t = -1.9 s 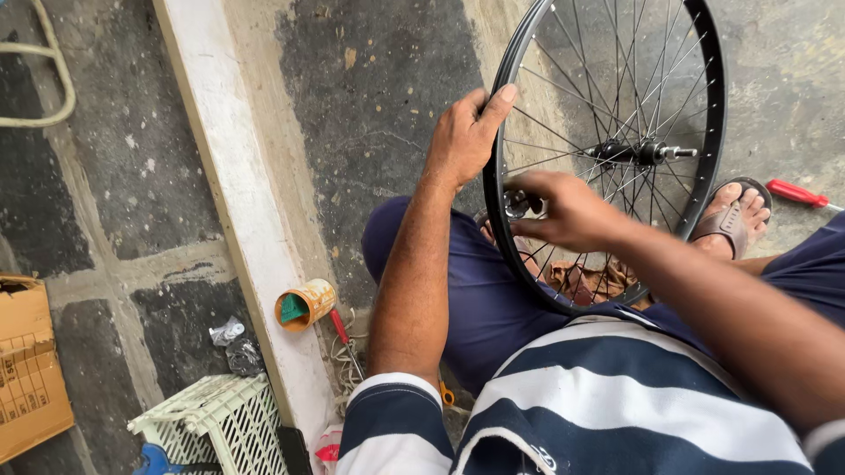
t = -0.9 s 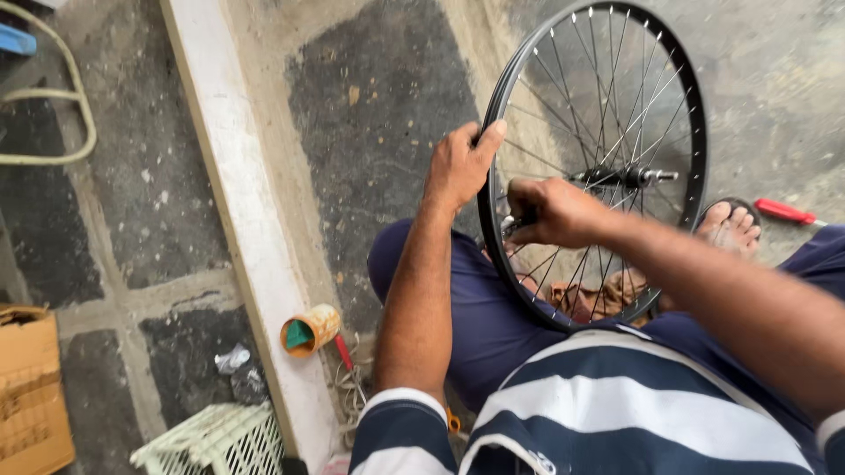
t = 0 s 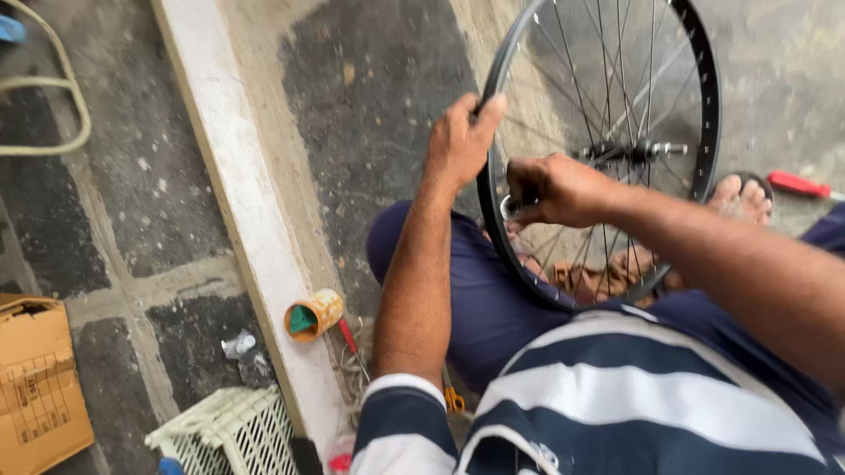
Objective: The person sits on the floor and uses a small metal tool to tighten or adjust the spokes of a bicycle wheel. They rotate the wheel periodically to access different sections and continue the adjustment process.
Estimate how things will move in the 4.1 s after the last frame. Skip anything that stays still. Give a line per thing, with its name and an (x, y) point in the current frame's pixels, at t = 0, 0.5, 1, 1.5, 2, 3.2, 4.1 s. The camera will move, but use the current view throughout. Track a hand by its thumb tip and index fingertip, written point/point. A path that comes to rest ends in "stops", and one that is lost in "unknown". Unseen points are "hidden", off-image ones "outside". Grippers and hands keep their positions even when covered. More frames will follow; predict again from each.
black spoked bicycle wheel: (610, 149) (610, 147) (607, 146) (608, 149) (606, 152) (611, 150) (635, 141)
small metal spoke wrench: (510, 207) (508, 202) (537, 213) (510, 183) (513, 186) (525, 175) (524, 193)
left hand: (503, 98)/(486, 123) (504, 92)/(490, 118) (490, 102)/(491, 113) (490, 106)/(491, 126) (491, 110)/(489, 125) (500, 69)/(499, 106) (526, 109)/(503, 133)
right hand: (509, 220)/(519, 196) (510, 220)/(500, 200) (532, 233)/(530, 218) (508, 194)/(505, 180) (518, 186)/(509, 178) (517, 188)/(517, 163) (520, 202)/(524, 177)

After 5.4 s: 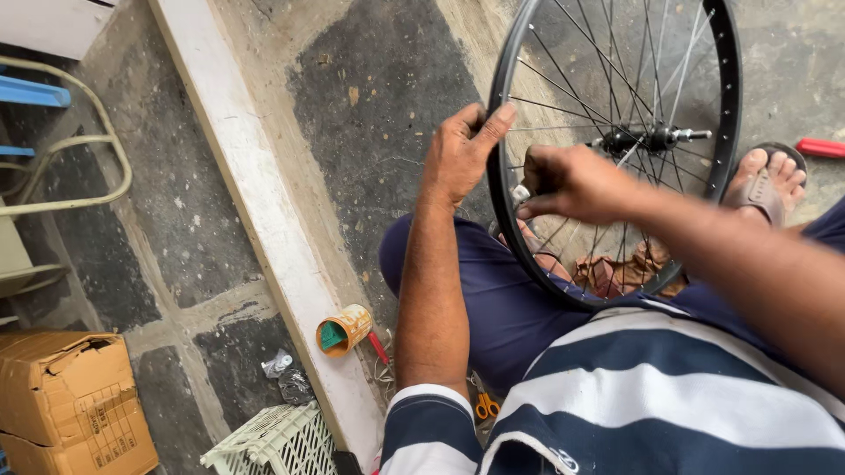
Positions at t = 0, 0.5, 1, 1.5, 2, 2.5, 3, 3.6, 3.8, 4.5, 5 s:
black spoked bicycle wheel: (626, 137) (630, 140) (627, 143) (613, 145) (609, 148) (608, 149) (617, 156) (620, 150) (623, 157) (656, 155) (634, 174)
small metal spoke wrench: (520, 197) (527, 202) (527, 205) (520, 202) (524, 206) (524, 207) (533, 210) (531, 199) (543, 200) (685, 137) (667, 113)
left hand: (511, 111)/(494, 146) (511, 104)/(497, 144) (512, 106)/(495, 142) (509, 110)/(497, 150) (513, 113)/(500, 150) (514, 113)/(503, 136) (518, 118)/(509, 135) (515, 113)/(510, 133) (538, 161)/(520, 127) (634, 209)/(610, 101) (636, 204)/(597, 88)
right hand: (525, 210)/(530, 194) (521, 207)/(527, 192) (524, 222)/(516, 200) (533, 220)/(537, 202) (529, 210)/(517, 189) (541, 223)/(527, 201) (528, 236)/(526, 212) (531, 223)/(527, 189) (538, 218)/(540, 196) (660, 140)/(661, 117) (676, 116)/(672, 87)

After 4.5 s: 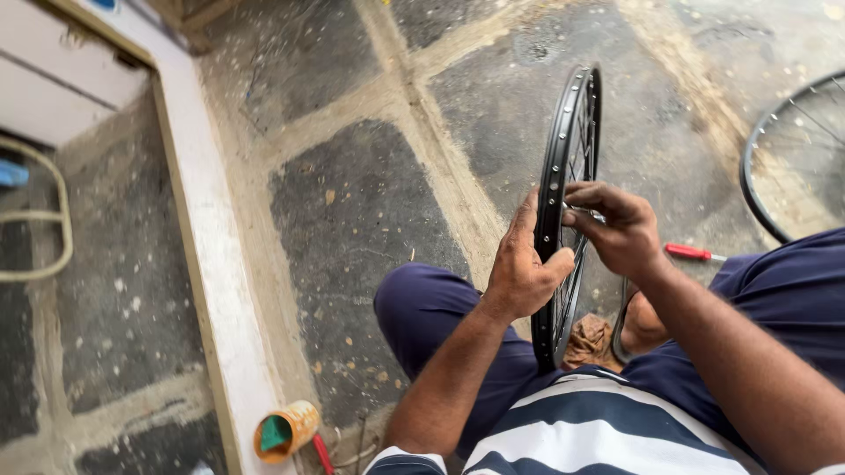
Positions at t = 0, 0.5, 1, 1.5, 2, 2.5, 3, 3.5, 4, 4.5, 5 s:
black spoked bicycle wheel: (569, 222) (557, 238) (584, 247) (590, 240) (590, 231) (582, 245) (607, 206) (596, 211) (593, 217) (594, 212) (600, 209)
small metal spoke wrench: (585, 214) (572, 203) hidden hidden hidden hidden (627, 203) (607, 201) (615, 201) (622, 201) (629, 202)
left hand: (560, 255)/(537, 184) (561, 249)/(529, 174) (609, 263)/(549, 183) (612, 267)/(554, 183) (604, 268)/(551, 184) (595, 239)/(610, 223) (600, 205)/(612, 216) (588, 213)/(599, 207) (585, 206)/(609, 204) (586, 199)/(605, 199) (591, 202)/(610, 202)
right hand: (570, 216)/(569, 200) (578, 205)/(573, 188) (562, 212)/(569, 191) (587, 229)/(585, 207) (595, 226)/(574, 203) (600, 238)/(602, 197) (614, 221)/(616, 176) (593, 212)/(593, 184) (598, 216)/(596, 177) (597, 215)/(596, 184) (597, 199)/(606, 178)

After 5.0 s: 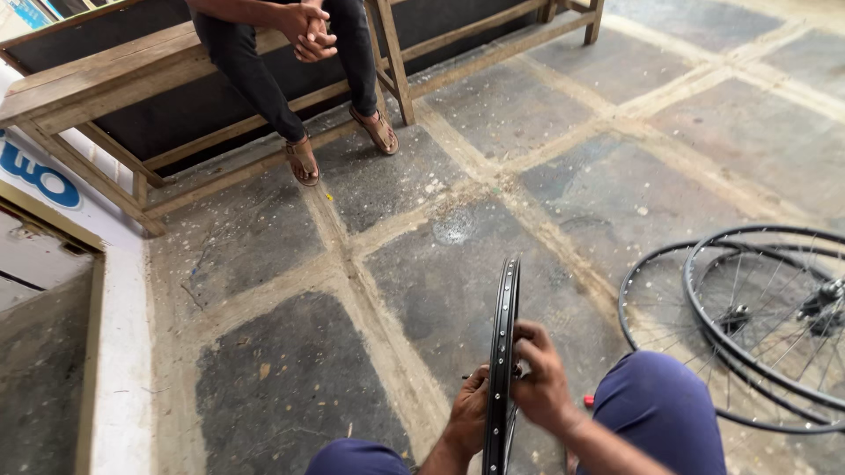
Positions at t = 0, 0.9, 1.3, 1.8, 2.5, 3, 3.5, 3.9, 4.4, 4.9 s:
black spoked bicycle wheel: (502, 377) (507, 380) (513, 386) (516, 405) (519, 396) (524, 386) (528, 365) (508, 393) stops
small metal spoke wrench: (522, 369) hidden hidden hidden hidden (550, 399) (546, 381) (531, 375) (528, 381) (525, 388)
left hand: (494, 371)/(509, 371) (492, 364)/(514, 361) (499, 368)/(520, 367) (511, 375)/(528, 388) (516, 406)/(520, 379) (512, 381)/(534, 377) outside/(510, 413) (512, 443)/(495, 378) (516, 423)/(471, 357) (474, 393)/(503, 386)
right hand: (497, 368)/(501, 350) (581, 286)/(565, 216) (610, 209)/(607, 157) (530, 399)/(516, 363) (517, 388)/(514, 353) (517, 401)/(518, 362) (545, 371)/(529, 366) (544, 386)/(544, 372) (506, 398)/(484, 367) (496, 384)/(510, 375)

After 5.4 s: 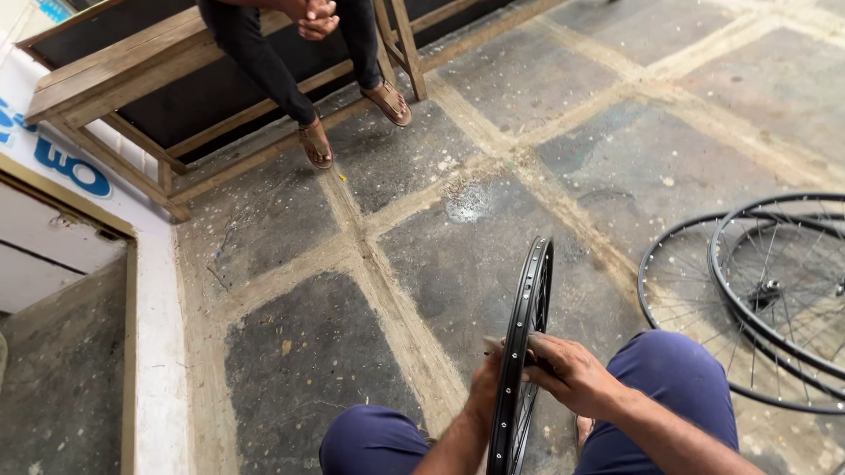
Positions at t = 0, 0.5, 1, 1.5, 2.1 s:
small metal spoke wrench: (532, 358) (548, 363) (553, 371) stops
left hand: (498, 348)/(531, 356) (528, 385)/(529, 355) (513, 360)/(538, 357) (494, 350)/(544, 358) (520, 373)/(546, 369)
right hand: (527, 374)/(517, 346) (535, 382)/(519, 340) (516, 366)/(542, 362) (539, 389)/(532, 359) (542, 389)/(531, 358)

